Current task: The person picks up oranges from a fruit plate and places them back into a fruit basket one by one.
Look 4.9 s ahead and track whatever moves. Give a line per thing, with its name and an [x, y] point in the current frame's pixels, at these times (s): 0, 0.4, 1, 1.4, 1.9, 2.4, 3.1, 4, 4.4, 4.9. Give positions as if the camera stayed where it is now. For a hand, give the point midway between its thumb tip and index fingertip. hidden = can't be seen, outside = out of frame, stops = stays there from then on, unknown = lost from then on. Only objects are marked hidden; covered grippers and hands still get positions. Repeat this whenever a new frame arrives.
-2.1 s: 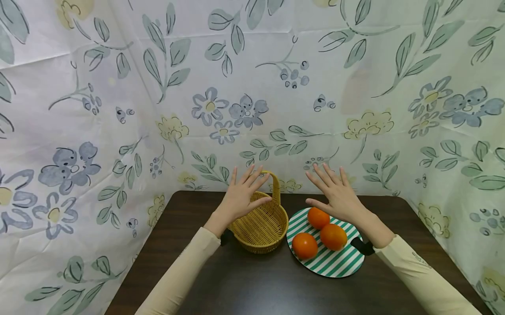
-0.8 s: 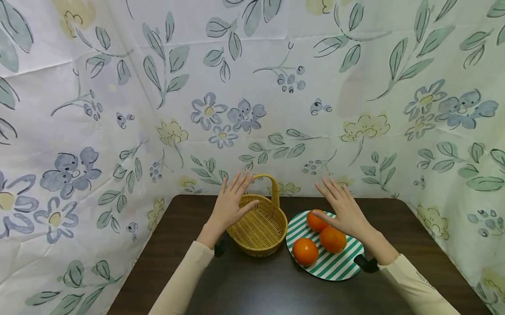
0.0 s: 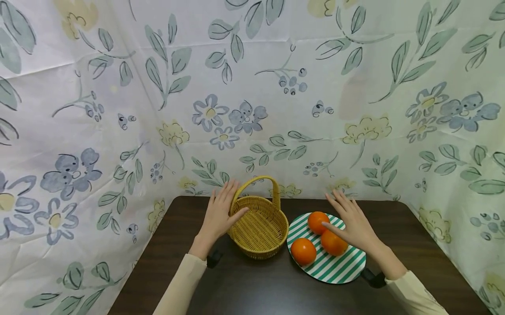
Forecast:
orange: [334, 242] [334, 242] [334, 242] [334, 242] [334, 242] [334, 242] [334, 242] [334, 241] [333, 238] [328, 230]
left hand: [242, 196] [237, 201] [233, 210] [232, 215] [232, 221] [231, 226] [231, 231] stops

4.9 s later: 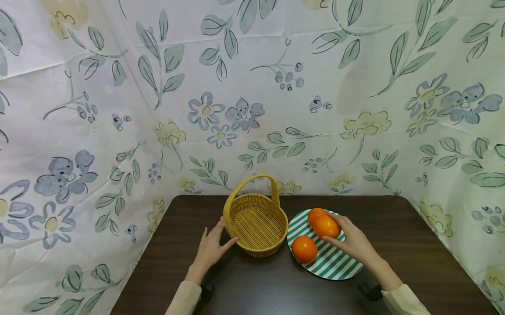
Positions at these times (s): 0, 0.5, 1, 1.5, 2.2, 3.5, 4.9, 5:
orange: [327, 227] [322, 222] [317, 220] [312, 219] [304, 217] [285, 214] [277, 213] [276, 213]
right hand: [327, 227] [322, 223] [317, 220] [312, 219] [304, 216] [284, 214] [275, 212] [274, 212]

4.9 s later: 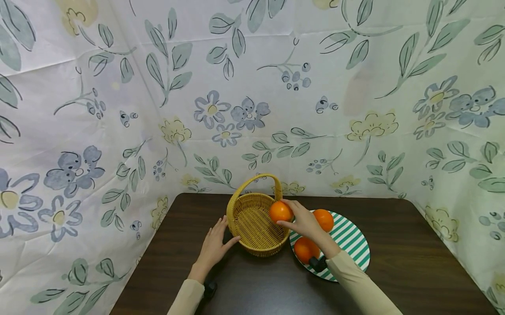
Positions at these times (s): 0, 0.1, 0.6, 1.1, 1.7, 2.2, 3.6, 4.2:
orange: [281, 213] [280, 213] [277, 215] [276, 215] [274, 216] [273, 218] [270, 222] [271, 221]
right hand: [279, 212] [278, 212] [274, 214] [274, 214] [271, 216] [270, 217] [271, 216] [279, 214]

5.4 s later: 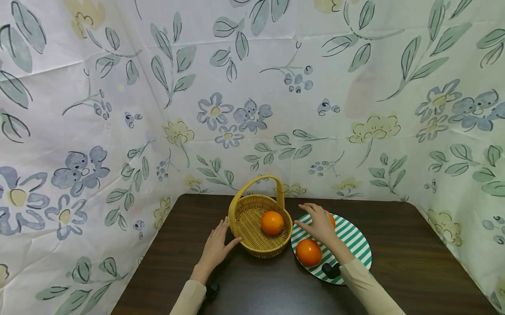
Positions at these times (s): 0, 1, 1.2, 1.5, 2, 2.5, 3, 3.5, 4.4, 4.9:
orange: [325, 223] [325, 223] [325, 223] [325, 223] [325, 223] [324, 223] [324, 223] [322, 223] [315, 215] [311, 213]
right hand: [297, 215] [314, 216] [317, 217] [321, 217] [324, 219] [322, 220] [321, 220] [320, 220] [313, 213] [308, 212]

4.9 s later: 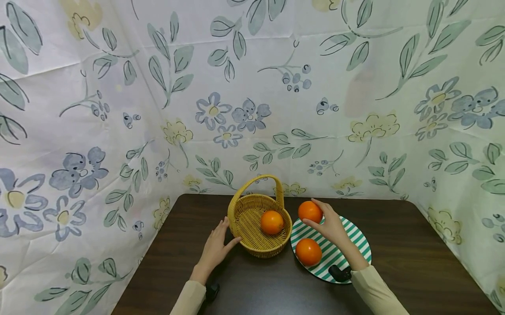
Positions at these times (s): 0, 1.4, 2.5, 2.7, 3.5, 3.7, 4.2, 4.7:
orange: [310, 213] [298, 213] [286, 214] [284, 215] [276, 218] [273, 218] [268, 222] [262, 226]
right hand: [308, 211] [296, 210] [283, 212] [280, 213] [271, 216] [269, 218] [262, 220] [257, 225]

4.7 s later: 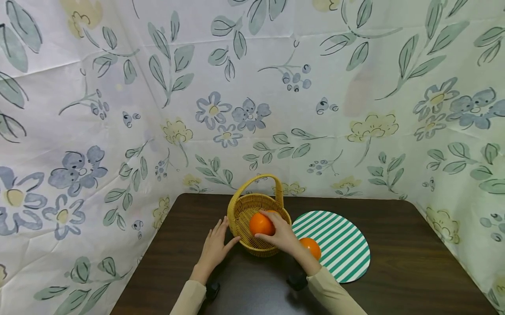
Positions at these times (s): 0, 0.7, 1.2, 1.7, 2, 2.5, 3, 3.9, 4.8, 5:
orange: [262, 226] [258, 229] [256, 232] [253, 234] stops
right hand: [256, 224] [253, 228] [251, 231] [248, 233] [248, 232] [250, 231] [254, 230] [266, 228] [277, 229] [280, 230]

